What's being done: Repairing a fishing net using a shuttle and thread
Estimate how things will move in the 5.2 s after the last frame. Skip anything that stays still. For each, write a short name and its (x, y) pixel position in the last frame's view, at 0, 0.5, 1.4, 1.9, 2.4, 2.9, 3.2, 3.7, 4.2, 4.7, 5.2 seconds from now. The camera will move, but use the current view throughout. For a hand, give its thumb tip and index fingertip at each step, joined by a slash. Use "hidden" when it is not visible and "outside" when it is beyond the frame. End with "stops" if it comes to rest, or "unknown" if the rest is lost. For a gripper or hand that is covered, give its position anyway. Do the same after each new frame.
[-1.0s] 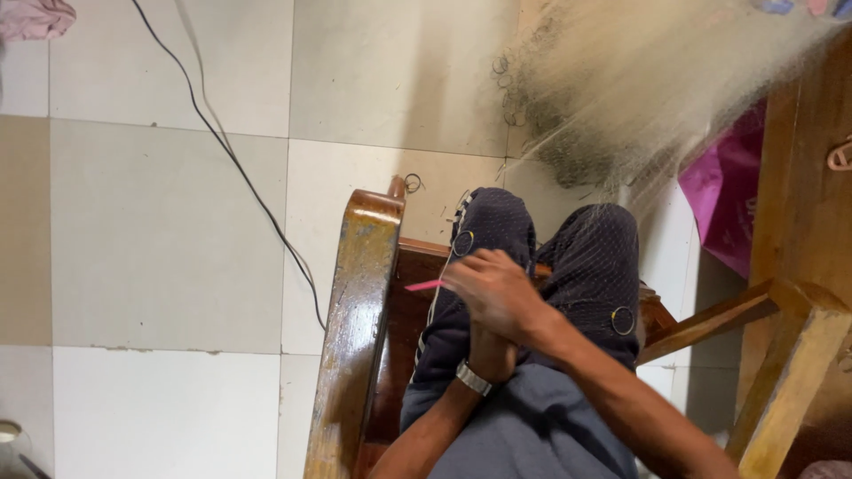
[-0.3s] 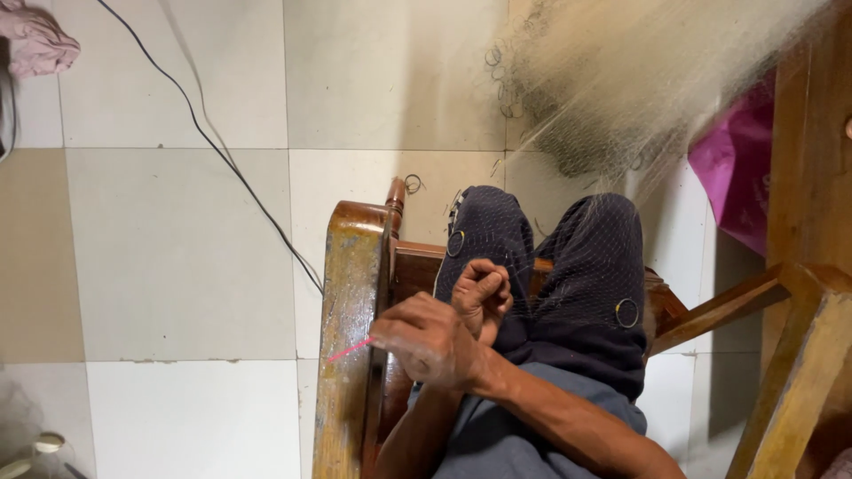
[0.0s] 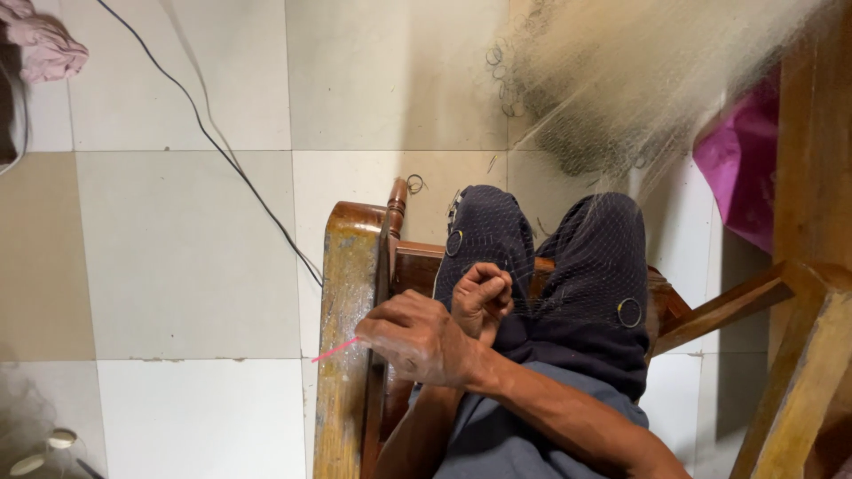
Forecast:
pink netting shuttle: (351, 343) (358, 320) (340, 302) (335, 305) (326, 313) (326, 308) (324, 311) (378, 341) (527, 288) stops
left hand: (501, 281)/(497, 274) (496, 278)/(484, 272) (492, 266)/(480, 262) (496, 270)/(481, 265) (493, 280)/(484, 274) (493, 284)/(486, 279) (494, 277)/(486, 281) (492, 277)/(473, 271) stops
right hand: (370, 336)/(358, 335) (377, 321)/(362, 313) (352, 301)/(344, 298) (347, 302)/(336, 299) (341, 311)/(330, 305) (342, 308)/(333, 306) (341, 310)/(331, 309) (398, 341)/(380, 324) (544, 301)/(535, 289) (551, 306)/(540, 290) (548, 303)/(535, 284)

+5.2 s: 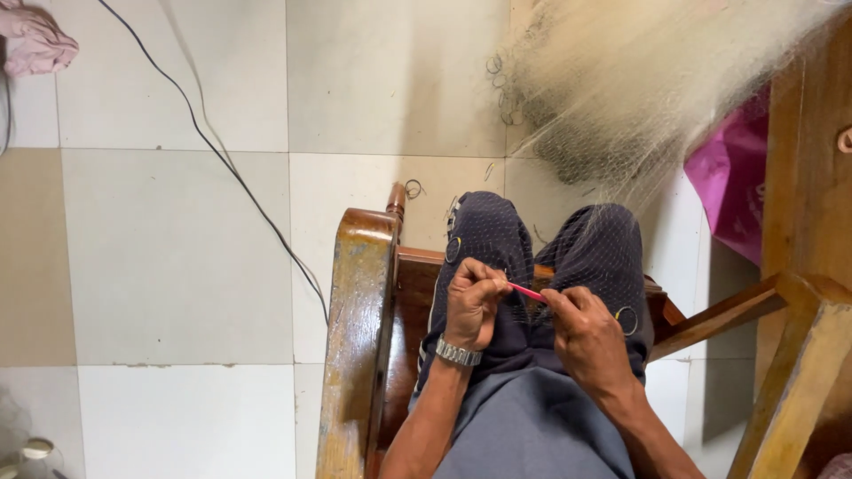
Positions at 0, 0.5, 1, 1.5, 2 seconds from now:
pink netting shuttle: (534, 294) (525, 288) (485, 257) (460, 221) (337, 336)
right hand: (555, 311)/(543, 293) (546, 303)/(530, 289) (498, 271)/(497, 255) (458, 212)/(450, 213) (360, 331)/(342, 329)

